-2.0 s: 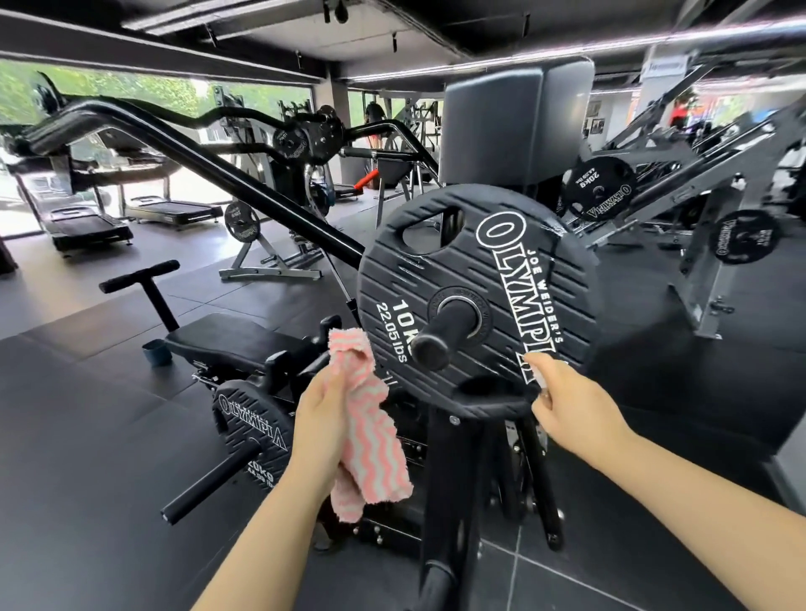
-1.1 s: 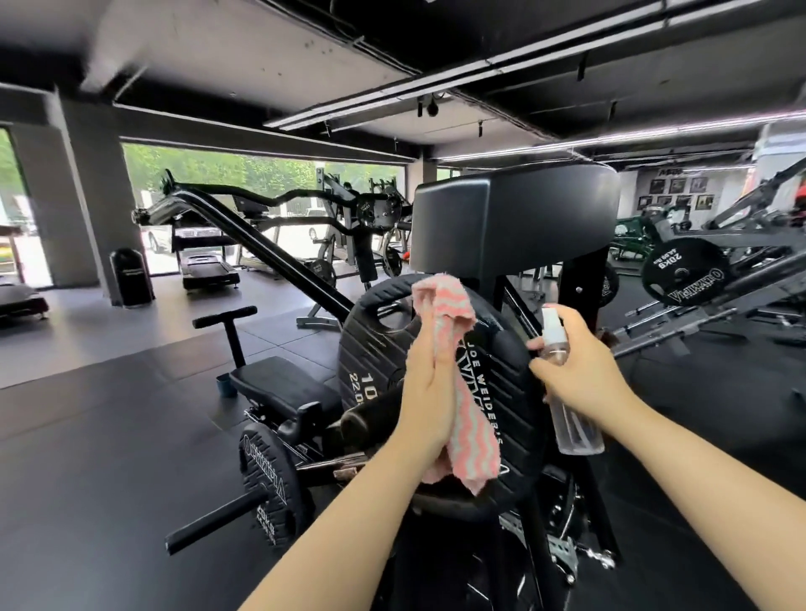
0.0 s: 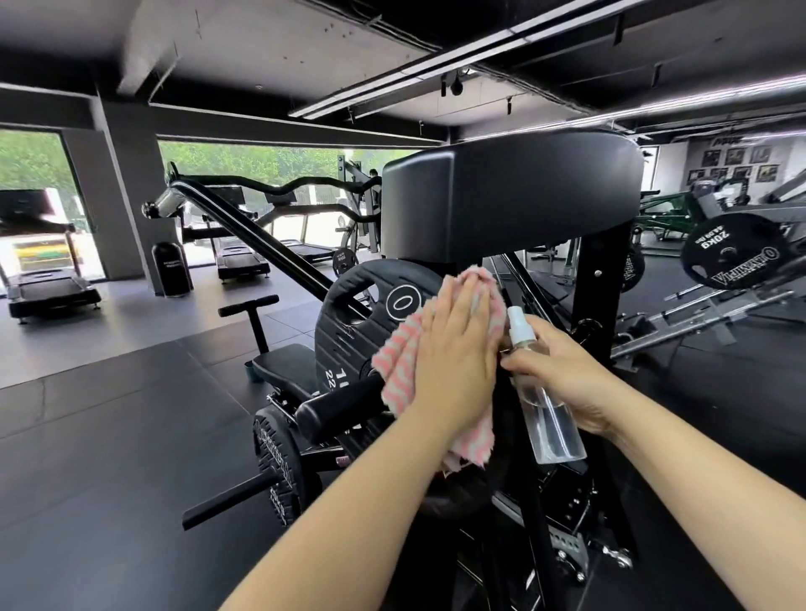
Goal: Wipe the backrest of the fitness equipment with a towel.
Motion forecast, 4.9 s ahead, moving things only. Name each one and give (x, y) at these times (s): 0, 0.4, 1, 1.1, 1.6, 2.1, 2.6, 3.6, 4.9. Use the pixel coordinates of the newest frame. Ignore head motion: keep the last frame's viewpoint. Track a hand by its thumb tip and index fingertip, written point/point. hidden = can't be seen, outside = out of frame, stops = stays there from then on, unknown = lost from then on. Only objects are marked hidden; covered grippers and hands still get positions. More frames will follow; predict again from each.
pink and grey striped towel: (422, 365) (411, 342) (439, 432) (444, 421) (399, 313) (432, 347) (413, 333) (337, 305) (363, 319)
clear spray bottle: (543, 397) (523, 392) (551, 423) (544, 425) (512, 409) (506, 416) (484, 376) (473, 353) (496, 371)
left hand: (487, 319)/(474, 281) (414, 268)/(418, 251) (471, 459)/(481, 410) (432, 397)/(432, 345) (448, 311)/(448, 266) (460, 353)/(447, 308) (447, 280)/(446, 275) (337, 228)/(362, 257) (379, 289)/(377, 271)
right hand: (497, 364)/(485, 329) (480, 361)/(470, 317) (509, 388)/(498, 348) (507, 390)/(498, 348) (479, 373)/(476, 328) (477, 380)/(478, 328) (447, 344)/(443, 298) (423, 326)/(432, 266) (462, 344)/(469, 288)

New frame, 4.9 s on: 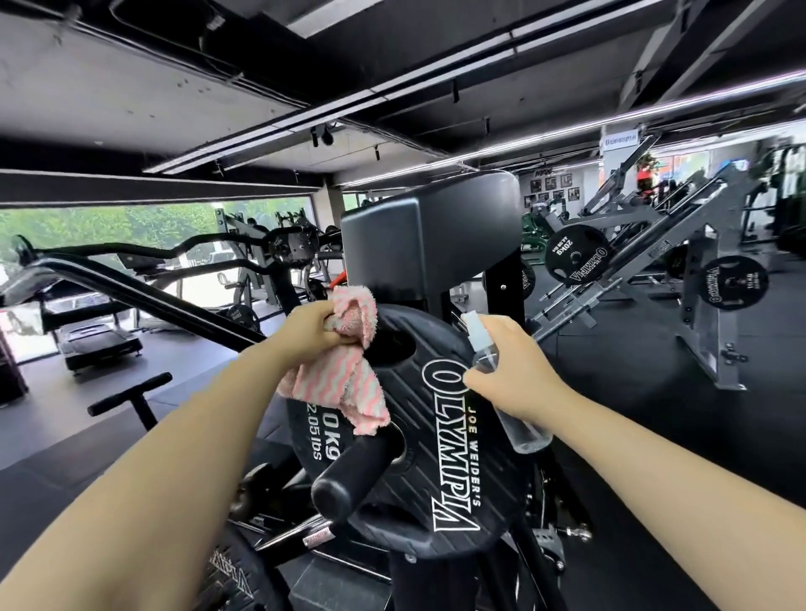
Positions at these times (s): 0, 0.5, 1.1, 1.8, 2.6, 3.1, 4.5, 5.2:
pink and grey striped towel: (343, 372) (349, 368) (378, 376) (297, 435) (228, 487) (390, 443) (368, 457) (381, 473)
clear spray bottle: (506, 388) (465, 385) (483, 396) (470, 479) (406, 537) (434, 402) (448, 399) (442, 402)
left hand: (355, 337)/(346, 319) (338, 338)/(341, 318) (417, 396)/(427, 391) (294, 414)/(305, 407) (226, 452)/(239, 444) (358, 464)/(354, 436) (386, 425)/(344, 474) (384, 458)/(372, 483)
right hand: (469, 371)/(459, 318) (427, 370)/(421, 307) (435, 377)/(435, 315) (430, 455)/(400, 393) (356, 525)/(323, 482) (431, 411)/(403, 348) (444, 406)/(423, 350) (440, 410)/(424, 352)

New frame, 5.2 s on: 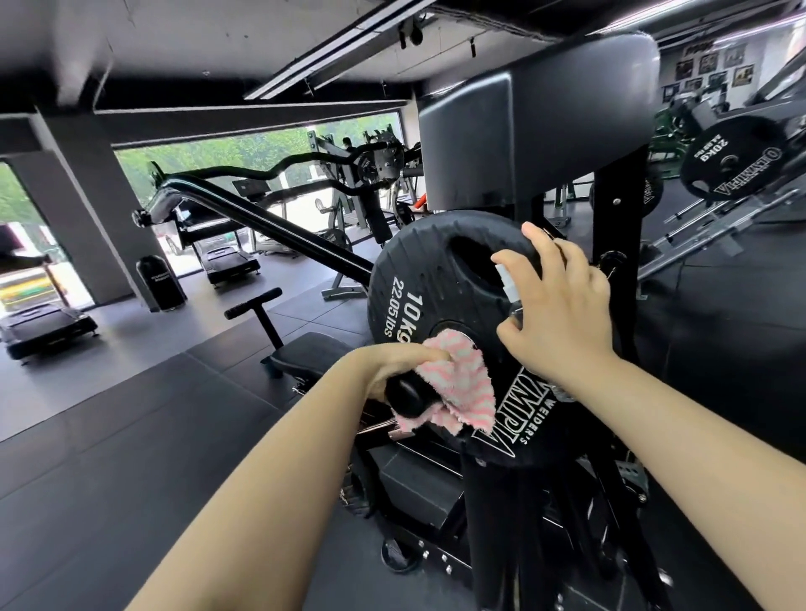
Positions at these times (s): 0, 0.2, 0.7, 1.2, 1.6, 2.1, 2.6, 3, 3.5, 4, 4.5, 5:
pink and grey striped towel: (453, 382) (443, 387) (410, 417) (404, 364) (456, 371) (422, 403) (443, 239) (476, 233) (438, 298) (479, 204) (441, 216) (399, 224)
clear spray bottle: (521, 317) (519, 316) (522, 317) (522, 319) (522, 319) (542, 338) (568, 327) (562, 319) (564, 328) (560, 332) (561, 335) (552, 308)
left hand: (456, 368)/(445, 390) (434, 372)/(443, 378) (410, 403)/(403, 386) (455, 355)/(437, 362) (468, 345)/(457, 371) (417, 378)/(414, 403) (460, 252)/(410, 216) (508, 300)/(516, 255) (415, 299)/(430, 284) (521, 263)/(528, 210) (437, 226)/(444, 202) (384, 190)/(397, 206)
right hand: (519, 327)/(505, 263) (519, 327)/(503, 266) (521, 324)/(505, 262) (520, 323)/(505, 261) (523, 326)/(506, 265) (533, 340)/(515, 280) (532, 309)/(513, 242) (527, 302)/(521, 228) (529, 316)/(516, 248) (527, 319)/(523, 247) (535, 326)/(530, 254) (527, 299)/(524, 226)

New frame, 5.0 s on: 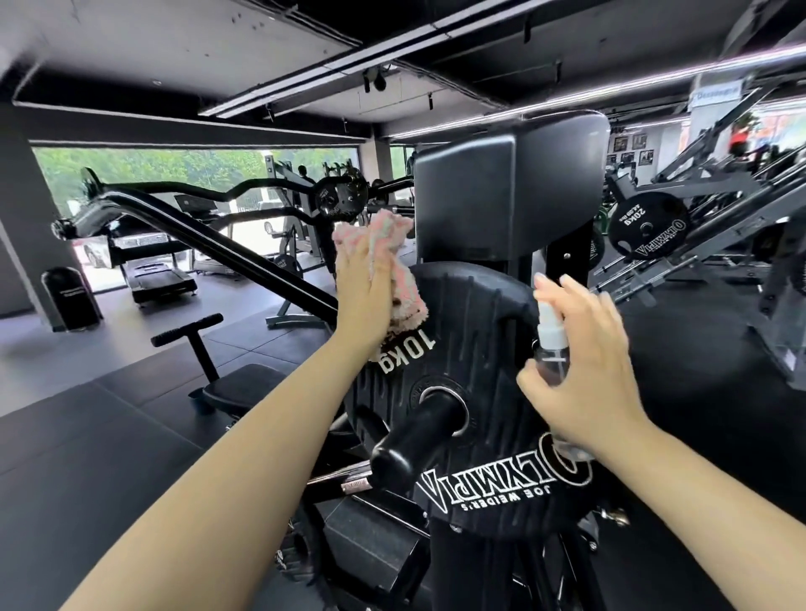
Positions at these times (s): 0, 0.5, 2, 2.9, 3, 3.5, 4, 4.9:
pink and grey striped towel: (388, 271) (424, 296) (382, 352) (284, 359) (296, 350) (453, 328) (431, 344) (411, 350)
clear spray bottle: (559, 375) (495, 339) (470, 345) (435, 400) (440, 396) (529, 337) (534, 358) (527, 365)
left hand: (379, 235)/(384, 250) (412, 311)/(422, 261) (383, 283)/(384, 269) (272, 299)/(300, 318) (281, 288)/(311, 308) (489, 298)/(502, 254) (446, 359)/(462, 300) (402, 311)/(395, 269)
right hand: (530, 364)/(531, 289) (471, 319)/(455, 259) (462, 337)/(443, 276) (412, 398)/(372, 363) (413, 391)/(375, 347) (502, 305)/(525, 239) (515, 334)/(524, 262) (513, 346)/(517, 279)

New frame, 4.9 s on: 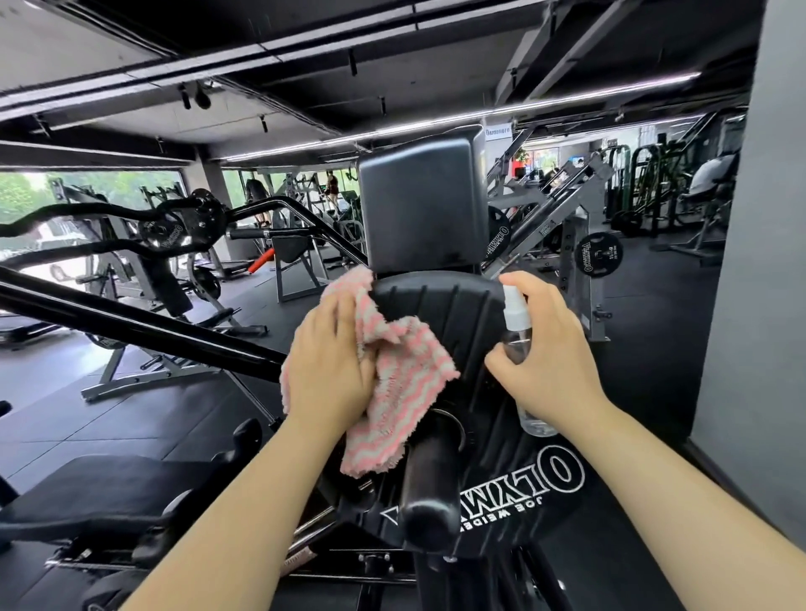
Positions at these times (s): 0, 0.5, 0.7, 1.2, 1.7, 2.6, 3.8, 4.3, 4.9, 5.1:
pink and grey striped towel: (384, 378) (330, 431) (359, 391) (362, 428) (364, 377) (311, 510) (329, 368) (373, 335) (319, 394) (323, 416)
clear spray bottle: (526, 363) (517, 362) (523, 368) (531, 372) (552, 417) (436, 349) (406, 338) (423, 334) (426, 338) (423, 340)
left hand: (369, 336)/(344, 290) (278, 388)/(284, 386) (328, 329)/(317, 306) (386, 452)/(396, 398) (384, 326)/(344, 295) (295, 428)/(298, 435) (328, 354)/(320, 313) (366, 308)/(365, 289) (325, 383)/(311, 354) (317, 400)/(316, 364)
right hand: (503, 347)/(498, 279) (501, 346)/(492, 280) (504, 352)/(501, 285) (509, 356)/(509, 291) (532, 397)/(545, 335) (443, 366)/(417, 309) (405, 339)/(371, 283) (404, 333)/(380, 281) (403, 335)/(376, 273) (403, 335)/(378, 282)

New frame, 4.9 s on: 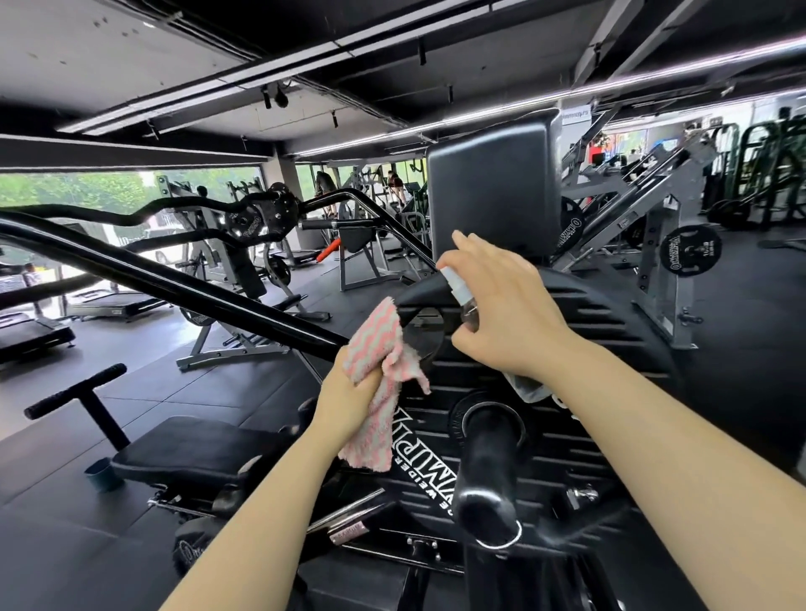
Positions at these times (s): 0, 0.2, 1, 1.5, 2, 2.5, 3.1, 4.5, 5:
pink and grey striped towel: (380, 378) (384, 399) (429, 392) (409, 414) (413, 320) (422, 363) (389, 472) (425, 387) (416, 361)
clear spray bottle: (489, 330) (486, 332) (492, 336) (506, 334) (504, 320) (495, 323) (501, 323) (513, 345) (514, 344)
left hand: (386, 368)/(374, 339) (378, 383)/(379, 349) (438, 414)/(441, 353) (425, 435)/(422, 374) (471, 305)/(445, 254) (417, 306)/(418, 274) (378, 437)/(383, 429) (451, 344)/(426, 299) (416, 302)/(399, 283)
right hand: (466, 326)/(441, 263) (465, 326)/(443, 272) (474, 323)/(450, 272) (508, 333)/(485, 274) (473, 296)/(468, 235) (461, 303)/(452, 240) (478, 305)/(462, 243) (478, 327)/(475, 259) (483, 327)/(475, 263)

